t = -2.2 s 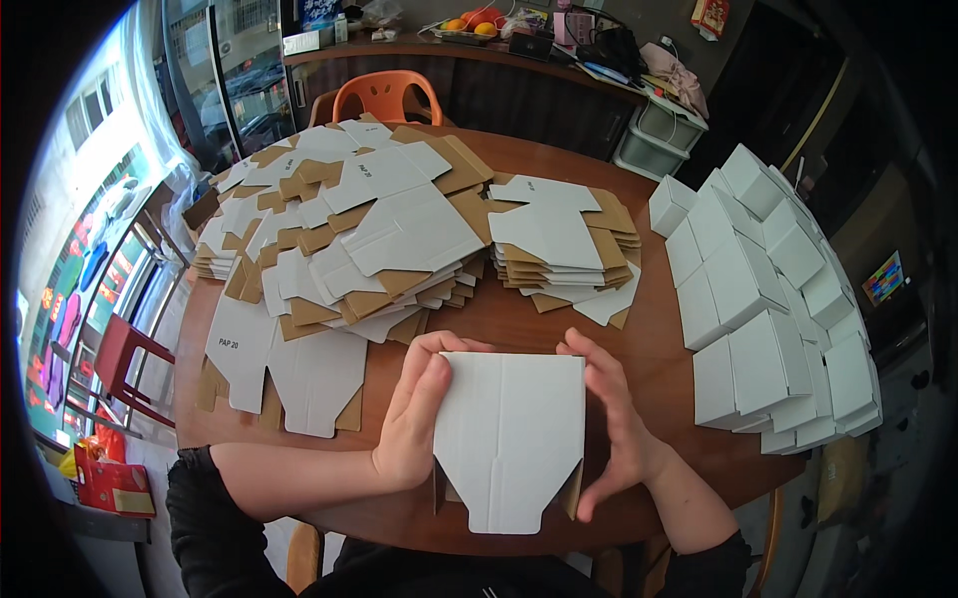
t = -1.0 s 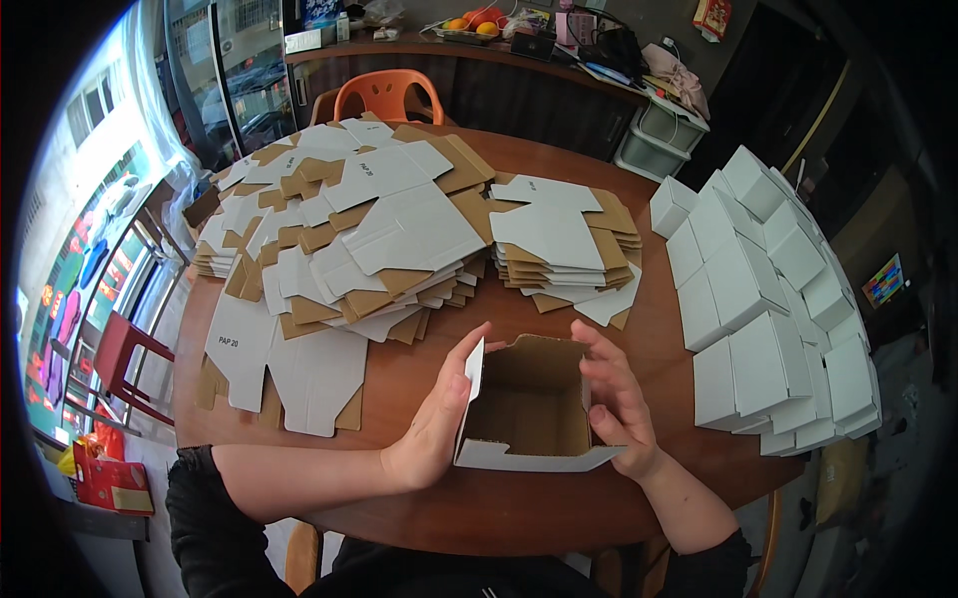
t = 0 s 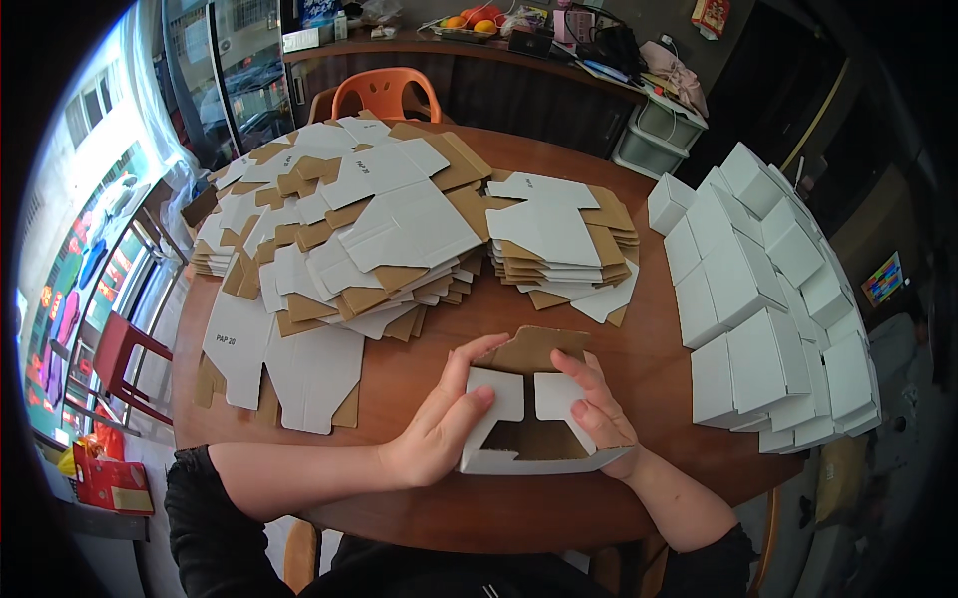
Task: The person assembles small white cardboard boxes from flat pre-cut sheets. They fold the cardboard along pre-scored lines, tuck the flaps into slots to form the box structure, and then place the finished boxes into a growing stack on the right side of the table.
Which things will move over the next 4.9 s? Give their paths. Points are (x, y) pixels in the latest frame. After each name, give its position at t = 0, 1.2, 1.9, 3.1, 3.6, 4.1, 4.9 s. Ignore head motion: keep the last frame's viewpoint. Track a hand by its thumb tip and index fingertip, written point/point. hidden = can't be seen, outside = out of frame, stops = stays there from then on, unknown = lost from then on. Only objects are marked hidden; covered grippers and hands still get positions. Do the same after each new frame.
left hand: (486, 390)/(500, 341) (463, 455)/(504, 389) (485, 402)/(476, 320) (481, 402)/(502, 379) (491, 392)/(498, 392) (469, 384)/(493, 369) (508, 451)/(508, 386)
right hand: (578, 408)/(547, 353) (569, 488)/(566, 405) (575, 407)/(579, 334) (573, 427)/(552, 388) (576, 477)/(531, 421) (593, 458)/(548, 400) (547, 458)/(600, 371)

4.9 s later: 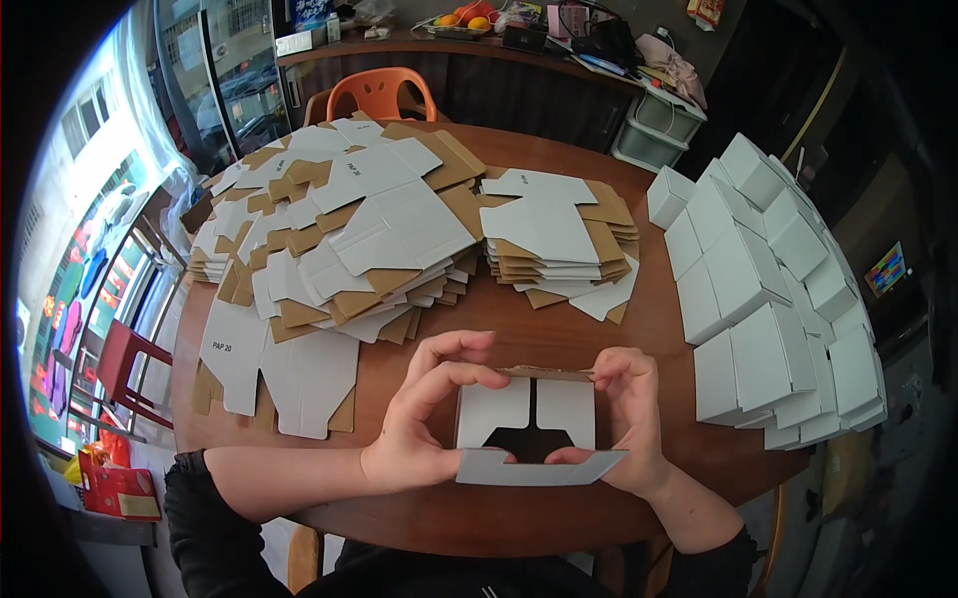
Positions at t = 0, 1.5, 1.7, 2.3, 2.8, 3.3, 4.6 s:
left hand: (505, 455)/(503, 389) (460, 437)/(475, 408) (461, 438)/(490, 409) (480, 452)/(465, 372) (490, 460)/(511, 419) (490, 415)/(516, 367) (489, 414)/(510, 375)
right hand: (546, 461)/(599, 372) (588, 431)/(586, 417) (582, 437)/(581, 405) (581, 446)/(563, 385) (586, 445)/(572, 372) (622, 419)/(640, 315) (587, 410)/(564, 395)

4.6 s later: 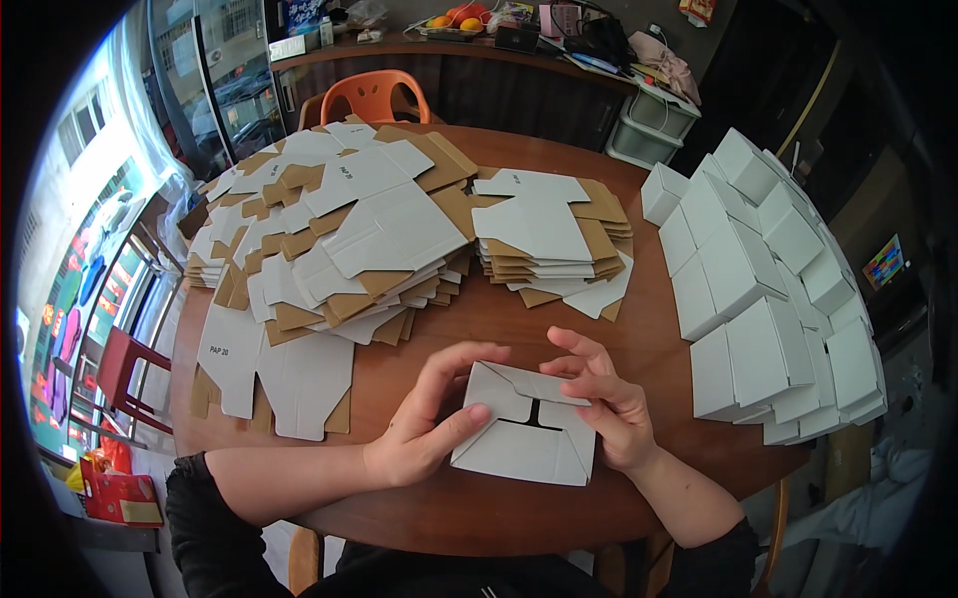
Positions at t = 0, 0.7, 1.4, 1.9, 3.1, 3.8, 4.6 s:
small white cardboard box: (525, 423) (527, 447) (530, 449) (530, 449) (516, 396) (506, 401) (509, 377)
left hand: (483, 413)/(503, 374) (487, 516)/(506, 453) (483, 471)/(507, 450) (511, 500)/(518, 431) (502, 487)/(448, 298) (497, 484)/(511, 360) (486, 457)/(478, 342)
right hand: (582, 407)/(558, 393) (608, 463)/(546, 448) (569, 517)/(547, 447) (588, 508)/(542, 446) (525, 481)/(589, 321) (534, 483)/(566, 326) (566, 447)/(607, 297)

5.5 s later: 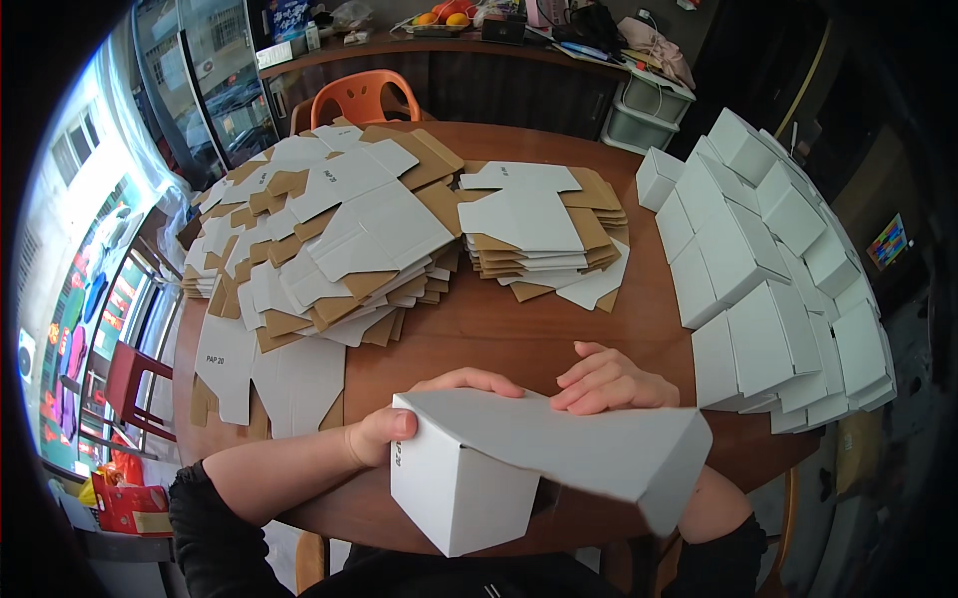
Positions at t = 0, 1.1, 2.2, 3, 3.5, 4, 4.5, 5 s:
small white cardboard box: (486, 463) (482, 411) (486, 417) (483, 419) (554, 498) (562, 532) (562, 520) (560, 532)
left hand: (407, 423)/(513, 389) (396, 364)/(482, 338) (426, 416)/(475, 325) (420, 432)/(486, 334) (491, 544)/(537, 394) (514, 569)/(540, 446) (496, 574)/(534, 411) (485, 584)/(538, 449)
right hand: (595, 417)/(571, 408) (590, 394)/(592, 345) (526, 552)/(541, 452) (526, 480)/(520, 458) (515, 492)/(507, 462) (512, 478)/(507, 445) (514, 478)/(510, 443) (519, 476)/(517, 442)

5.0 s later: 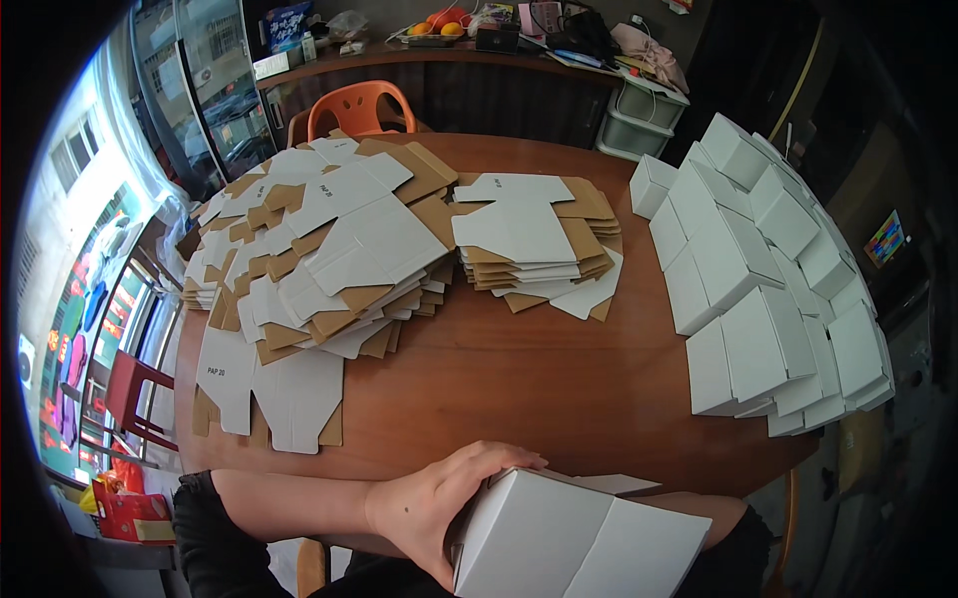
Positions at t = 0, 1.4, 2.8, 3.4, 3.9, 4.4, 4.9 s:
small white cardboard box: (554, 538) (552, 512) (493, 394) (495, 399) (502, 401) stops
left hand: (481, 590)/(530, 457) (497, 571)/(522, 426) (389, 355)/(420, 314) (416, 385)/(458, 332) (425, 390)/(459, 332) (443, 391)/(459, 335) (453, 398)/(458, 336)
right hand: (513, 483)/(511, 450) (522, 524)/(513, 495) (604, 363)/(571, 331) (569, 387)/(536, 351) (553, 392)/(531, 352) stops

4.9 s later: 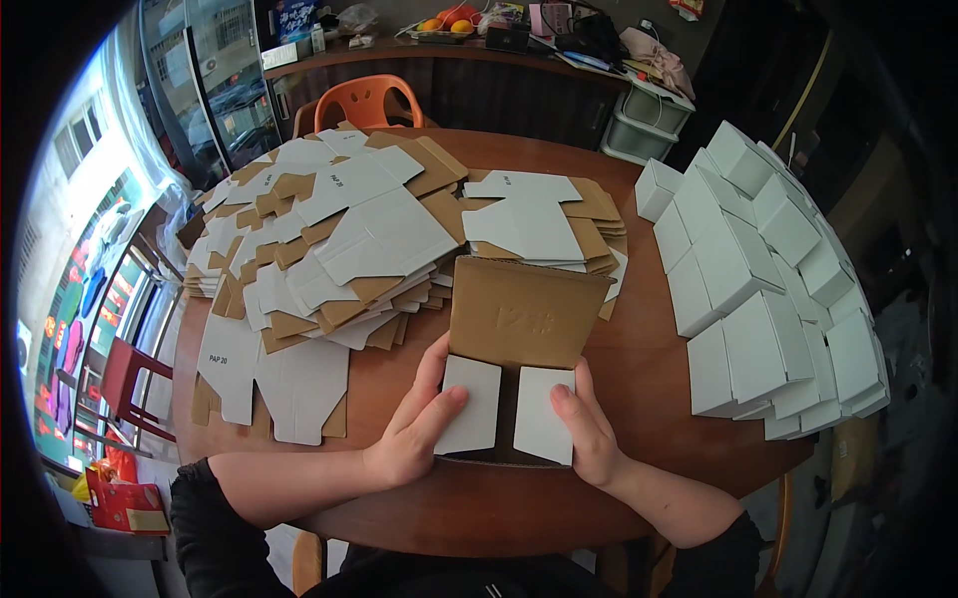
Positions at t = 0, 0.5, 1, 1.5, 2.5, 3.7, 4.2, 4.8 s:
left hand: (461, 391)/(467, 330) (464, 388)/(469, 338) (453, 391)/(475, 363) (471, 413)/(475, 377) (477, 412)/(471, 374) (493, 474)/(486, 352) (479, 452)/(483, 344) (481, 453)/(486, 347)
right hand: (559, 386)/(538, 352) (562, 381)/(550, 335) (563, 391)/(542, 366) (594, 376)/(536, 380) (533, 488)/(536, 378) (536, 465)/(537, 381) (543, 459)/(524, 384) (545, 445)/(522, 384)

